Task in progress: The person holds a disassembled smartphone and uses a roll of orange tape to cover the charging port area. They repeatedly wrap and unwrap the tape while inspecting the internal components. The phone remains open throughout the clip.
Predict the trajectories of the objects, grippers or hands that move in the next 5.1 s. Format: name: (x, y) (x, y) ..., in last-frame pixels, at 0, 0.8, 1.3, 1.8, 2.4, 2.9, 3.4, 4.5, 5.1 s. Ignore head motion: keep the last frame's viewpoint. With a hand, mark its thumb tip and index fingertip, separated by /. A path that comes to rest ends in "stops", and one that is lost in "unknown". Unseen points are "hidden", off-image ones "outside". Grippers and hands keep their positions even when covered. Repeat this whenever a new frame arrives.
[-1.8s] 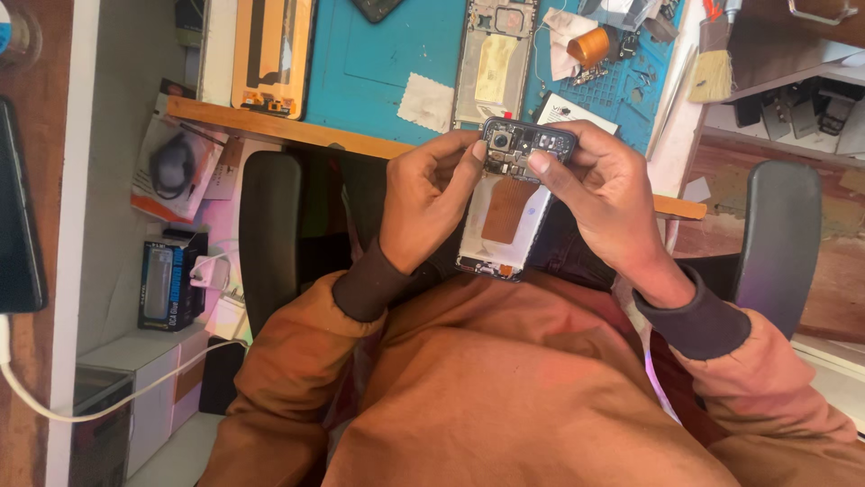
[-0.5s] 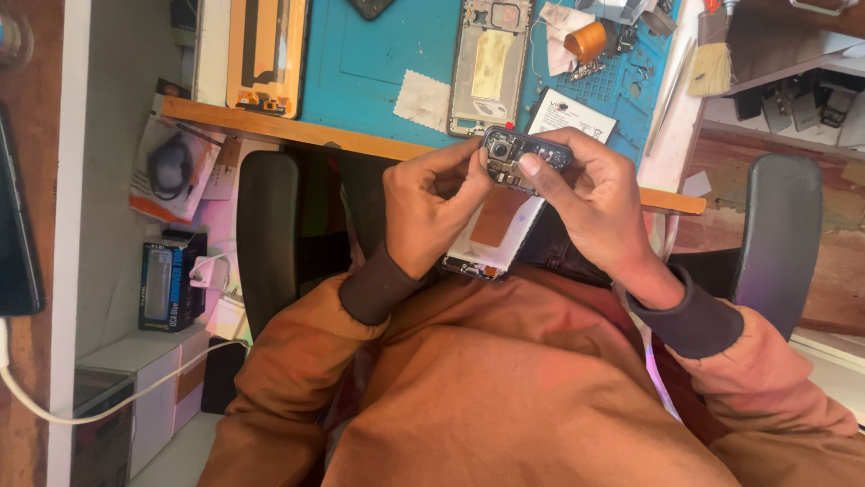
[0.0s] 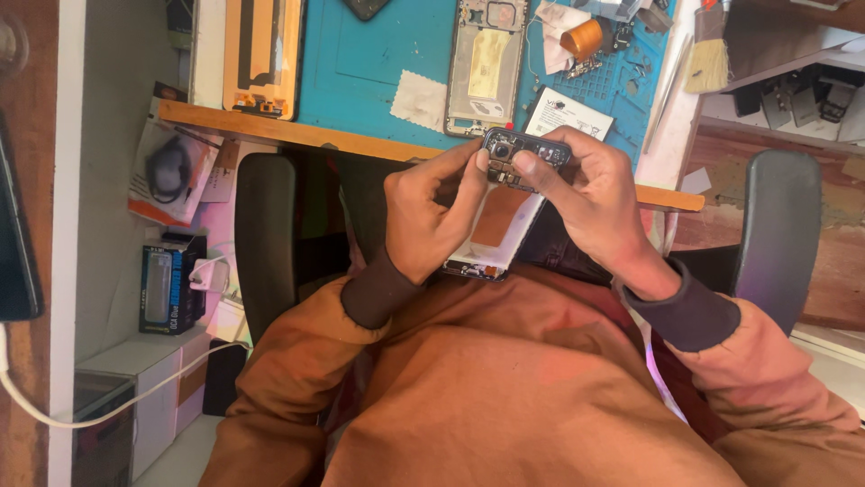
open smartphone frame with motherboard: (503, 206) (502, 204) (505, 209) (504, 208) (500, 203) (496, 193) (484, 196) (414, 147) (427, 158)
left hand: (484, 158)/(489, 140) (517, 180)/(494, 143) (506, 165)/(496, 155) (503, 160)/(493, 152) (487, 149)/(485, 147) (469, 138)/(475, 139) (497, 157)/(483, 123) (404, 103)/(408, 66) (431, 114)/(428, 82)
right hand: (524, 162)/(519, 155) (538, 145)/(522, 151) (531, 155)/(521, 158) (529, 156)/(518, 155) (533, 150)/(520, 147) (536, 149)/(515, 138) (552, 147)/(520, 117) (592, 104)/(590, 85) (607, 55)/(591, 26)

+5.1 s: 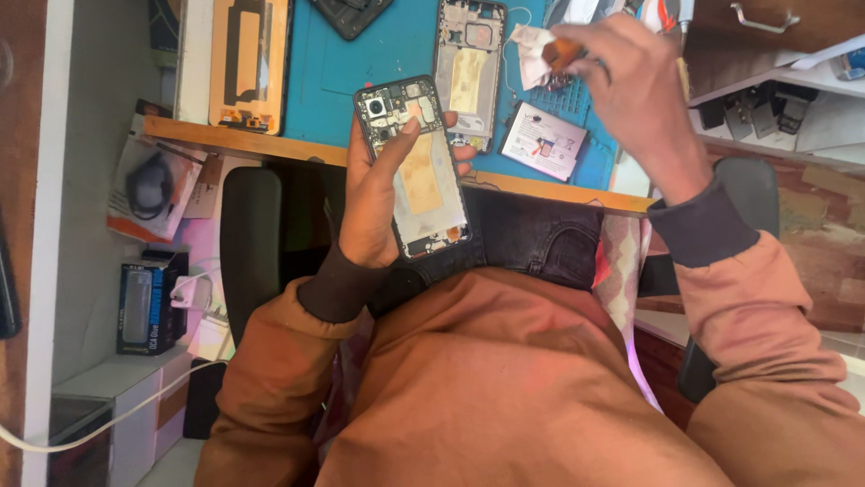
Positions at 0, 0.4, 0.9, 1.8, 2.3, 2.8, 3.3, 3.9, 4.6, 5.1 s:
open smartphone frame with motherboard: (412, 166) (422, 167) (494, 92) (510, 76) (475, 100) (451, 128) (447, 121) (474, 142) (468, 135) (490, 145)
curled orange tape-like flex cable: (562, 54) (601, 27) (606, 40) (658, 29) (690, 30) (570, 123) (588, 102) (548, 142) (521, 135) (534, 148)
left hand: (414, 123)/(411, 93) (425, 128)/(427, 94) (505, 28)/(557, 60) (545, 35)/(555, 34) (459, 28)/(518, 36) (418, 67)/(473, 43) (442, 123)/(409, 26) (542, 186)/(517, 160) (502, 156)/(500, 133) (523, 185)/(526, 166)
right hand: (581, 64)/(563, 38) (603, 30)/(603, 3) (613, 46)/(600, 24) (693, 15)/(671, 13) (718, 28)/(715, 34) (568, 118)/(566, 97) (609, 108)/(601, 72) (551, 135)/(535, 98) (562, 135)/(553, 114) (551, 102)/(561, 66)

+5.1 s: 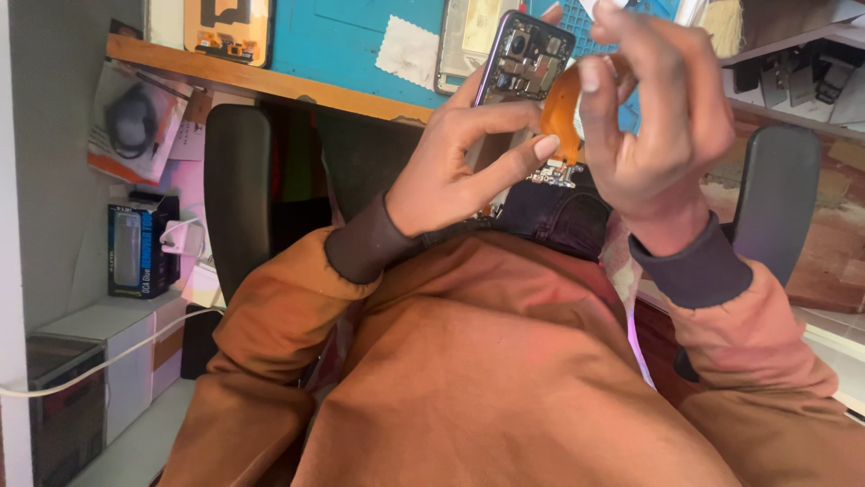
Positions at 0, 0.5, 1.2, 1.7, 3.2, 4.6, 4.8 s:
open smartphone frame with motherboard: (511, 106) (466, 99) (460, 87) (450, 83) (441, 88) stops
curled orange tape-like flex cable: (568, 111) (519, 86) (521, 90) (504, 142) (486, 179) (469, 176) (473, 167)
left hand: (544, 154)/(549, 133) (496, 93)/(516, 82) (497, 93)/(513, 70) (443, 56)/outside (441, 59)/outside (425, 52)/outside (428, 52)/outside
right hand: (589, 58)/(608, 13) (535, 96)/(560, 14) (532, 109)/(539, 43) (525, 151)/(507, 119) (499, 167)/(493, 145) stops

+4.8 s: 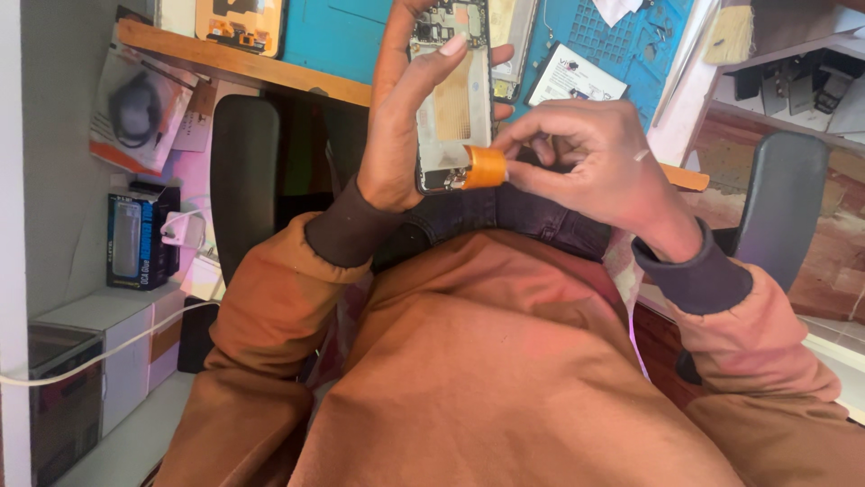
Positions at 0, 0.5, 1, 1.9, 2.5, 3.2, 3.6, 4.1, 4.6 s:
open smartphone frame with motherboard: (451, 84) (459, 90) (463, 93) (477, 90) (461, 82) (497, 46) (502, 55) stops
curled orange tape-like flex cable: (485, 166) (493, 171) (490, 191) (489, 193) (489, 159) (516, 141) (518, 156) (514, 150) (526, 157)
left hand: (447, 48)/outside (453, 49)/outside (463, 59)/outside (492, 116)/(466, 13) (454, 69)/outside (492, 168)/outside (487, 182)/(430, 6) (459, 170)/outside (466, 175)/(433, 4)
right hand: (509, 163)/(504, 144) (509, 168)/(502, 152) (505, 176)/(488, 157) (510, 178)/(499, 156) (505, 167)/(498, 132) (535, 158)/(546, 70) (533, 175)/(556, 56) (546, 151)/(540, 108) (540, 162)/(533, 134)

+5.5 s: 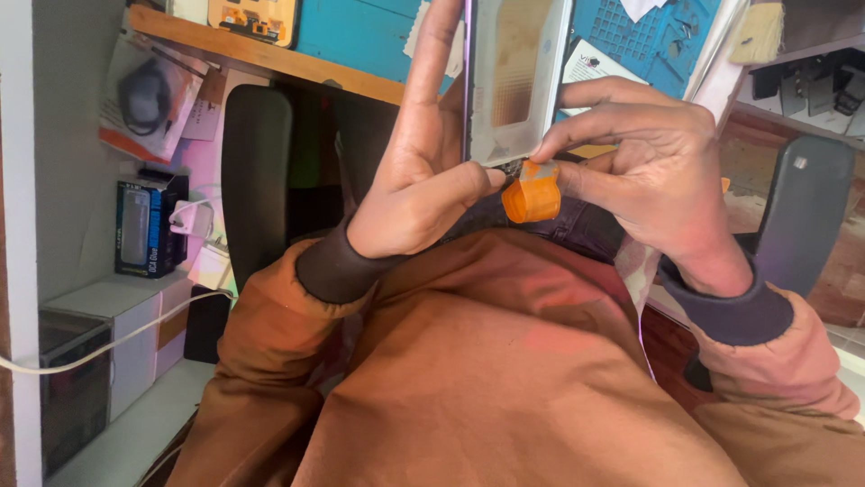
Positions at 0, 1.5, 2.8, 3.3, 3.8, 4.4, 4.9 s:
open smartphone frame with motherboard: (518, 49) (541, 83) (509, 67) (514, 66) (494, 61) (443, 71) (408, 95)
curled orange tape-like flex cable: (532, 196) (547, 216) (528, 174) (526, 171) (512, 137) (494, 174) (486, 197)
left hand: (485, 181)/outside (515, 206)/(501, 43) (495, 195)/(450, 12) (527, 166)/(453, 8) (494, 133)/(420, 12) (491, 159)/(305, 71) (512, 181)/(310, 118)
right hand: (553, 170)/(547, 142) (571, 189)/(559, 163) (562, 184)/(549, 139) (557, 187)/(551, 95) (545, 171)/(564, 51) (541, 192)/(564, 109) (537, 196)/(533, 164)

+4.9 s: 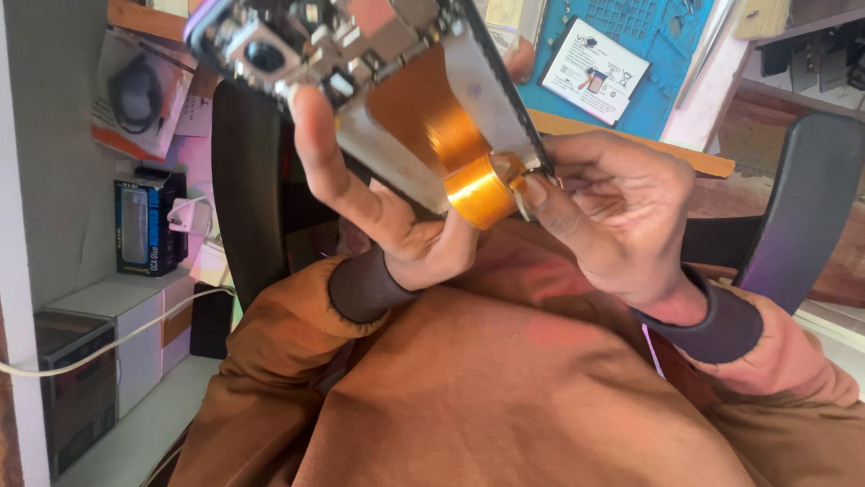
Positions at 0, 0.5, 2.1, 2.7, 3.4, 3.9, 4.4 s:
open smartphone frame with motherboard: (399, 88) (424, 44) (469, 54) (465, 39) (409, 25) (385, 38) (392, 63)
curled orange tape-like flex cable: (481, 192) (481, 135) (746, 111) hidden hidden hidden hidden
tiny black phone component: hidden hidden hidden hidden hidden (590, 42) (598, 123)
left hand: (508, 175)/(294, 116) (478, 114)/(353, 16) (421, 94)/outside (483, 120)/outside (499, 122)/outside (472, 95)/outside (484, 122)/(454, 40)
right hand: (534, 189)/(530, 157) (550, 151)/(611, 57) (680, 103)/(691, 72) unknown

